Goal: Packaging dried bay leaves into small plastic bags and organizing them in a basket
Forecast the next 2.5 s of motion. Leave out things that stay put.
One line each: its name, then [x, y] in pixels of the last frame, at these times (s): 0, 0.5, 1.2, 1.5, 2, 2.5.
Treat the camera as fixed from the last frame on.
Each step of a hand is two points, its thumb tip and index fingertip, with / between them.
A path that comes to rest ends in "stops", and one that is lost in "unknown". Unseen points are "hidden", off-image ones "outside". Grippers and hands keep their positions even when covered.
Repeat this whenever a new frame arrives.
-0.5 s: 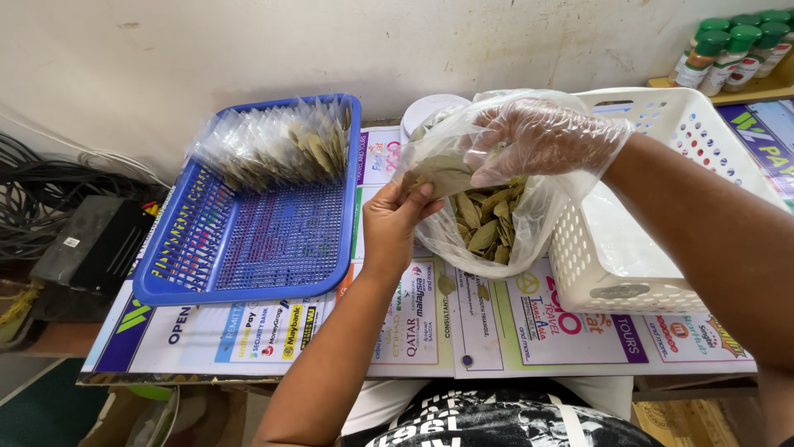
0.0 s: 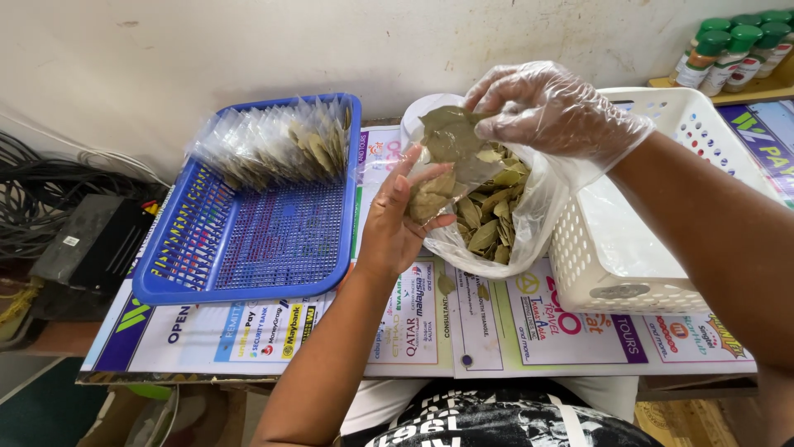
small clear plastic bag of bay leaves: [434, 195] [453, 207] [427, 177] stops
broad dried bay leaf: [450, 132] [425, 181] [394, 157] stops
small bunch of dried bay leaves: hidden hidden hidden hidden [503, 92] [511, 120]
left hand: [402, 181]/[418, 149] [434, 191]/[449, 175] [402, 172]/[416, 156] [402, 175]/[415, 159] [421, 185]/[425, 157] [395, 174]/[419, 155]
right hand: [476, 137]/[476, 130] [452, 169]/[444, 157] [489, 204]/[486, 178] [486, 181]/[477, 174] [500, 96]/[502, 80] [516, 112]/[505, 99]

